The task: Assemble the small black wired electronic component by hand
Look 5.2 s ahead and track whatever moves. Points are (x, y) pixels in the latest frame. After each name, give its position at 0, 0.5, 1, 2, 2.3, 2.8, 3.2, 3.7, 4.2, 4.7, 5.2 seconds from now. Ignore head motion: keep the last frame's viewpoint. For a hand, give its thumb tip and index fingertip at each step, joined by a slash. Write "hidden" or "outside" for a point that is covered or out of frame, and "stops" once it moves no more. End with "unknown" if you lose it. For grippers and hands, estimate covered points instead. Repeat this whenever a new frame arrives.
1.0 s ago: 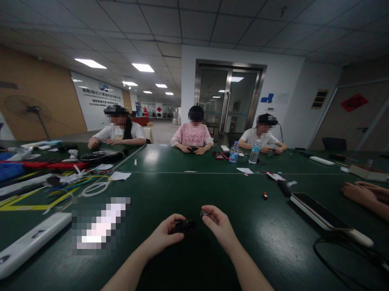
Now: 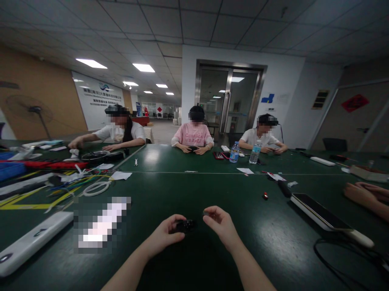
tiny dark metallic part: (205, 213) (192, 223) (189, 231) stops
right hand: (203, 217)/(203, 214) (194, 227)/(192, 220) (189, 239)/(187, 229) (195, 238)/(188, 232) (193, 239)/(188, 229) stops

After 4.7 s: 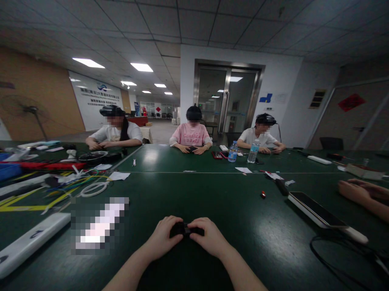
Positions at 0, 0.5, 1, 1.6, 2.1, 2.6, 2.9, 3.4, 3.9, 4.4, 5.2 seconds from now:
tiny dark metallic part: (187, 230) (187, 229) (187, 230) (189, 226) (198, 214) (207, 207) (210, 207) (205, 210) (194, 220) (190, 227) (190, 228)
left hand: (180, 237)/(184, 222) (181, 235)/(184, 223) (180, 237)/(184, 221) (180, 238)/(185, 223) (180, 237)/(184, 220) (179, 232)/(182, 218) (180, 229)/(182, 217) (183, 230)/(185, 218) (185, 235)/(187, 220) stops
right hand: (192, 236)/(187, 226) (191, 235)/(187, 227) (186, 238)/(186, 229) (190, 230)/(189, 223) (199, 219)/(198, 209) (208, 209)/(207, 204) (210, 207)/(208, 203) (204, 213)/(203, 208) (194, 224)/(193, 216) (190, 233)/(187, 225) (191, 235)/(187, 228)

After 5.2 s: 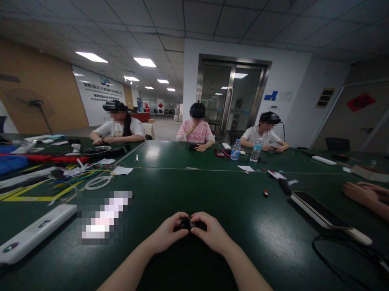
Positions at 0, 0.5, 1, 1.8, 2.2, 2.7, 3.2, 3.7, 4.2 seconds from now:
left hand: (188, 233)/(190, 219) (188, 232)/(190, 219) (186, 223)/(186, 216) (187, 229)/(189, 217) stops
right hand: (193, 230)/(190, 224) (193, 234)/(191, 227) (193, 230)/(186, 219) (193, 229)/(189, 215) (194, 228)/(189, 221) (194, 227)/(189, 222) (194, 228)/(189, 221) (194, 228)/(190, 215) (195, 227)/(190, 218)

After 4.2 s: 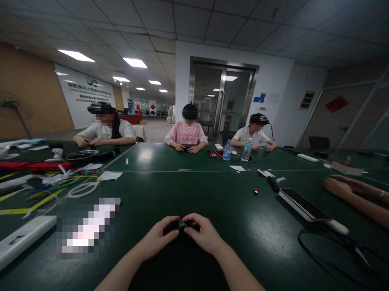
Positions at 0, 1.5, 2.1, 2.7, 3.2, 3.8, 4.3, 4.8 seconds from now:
tiny dark metallic part: (182, 224) (181, 228) (181, 229) (181, 229) (190, 215) (199, 209) (196, 209) (186, 219)
left hand: (178, 232)/(181, 219) (174, 237)/(177, 220) (174, 235)/(178, 222) (174, 238)/(178, 223) (174, 238)/(177, 224) (174, 227)/(173, 220) (175, 229)/(177, 215) (177, 234)/(180, 220)
right hand: (186, 230)/(181, 221) (183, 237)/(180, 225) (182, 236)/(180, 227) (182, 237)/(180, 229) (190, 219)/(189, 213) (201, 208)/(199, 205) (198, 210)/(197, 205) (185, 223)/(184, 217)

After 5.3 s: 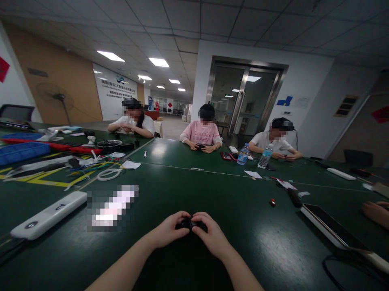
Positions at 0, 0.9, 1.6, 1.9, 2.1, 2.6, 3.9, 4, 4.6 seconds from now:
right hand: (194, 227)/(191, 223) (195, 228)/(190, 222) (196, 229)/(191, 223) (196, 229)/(190, 223) (197, 230)/(191, 223) (195, 235)/(191, 226) (196, 232)/(193, 218) (196, 232)/(194, 218) (193, 225)/(191, 219)

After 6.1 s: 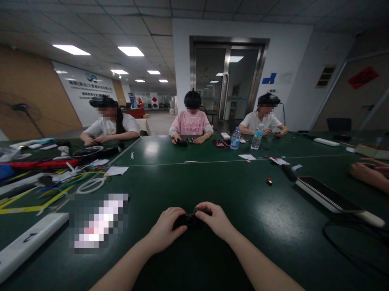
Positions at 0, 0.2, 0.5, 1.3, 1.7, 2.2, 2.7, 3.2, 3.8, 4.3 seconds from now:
tiny dark metallic part: (194, 213) (200, 205) (208, 199) (207, 201) (199, 208) (190, 216) stops
right hand: (196, 213)/(194, 209) (200, 209)/(199, 203) (209, 200)/(207, 194) (209, 201)/(207, 195) (199, 210)/(198, 204) (191, 225)/(188, 218) (195, 224)/(190, 218) (194, 230)/(188, 221) (194, 228)/(190, 216) (195, 224)/(190, 214)

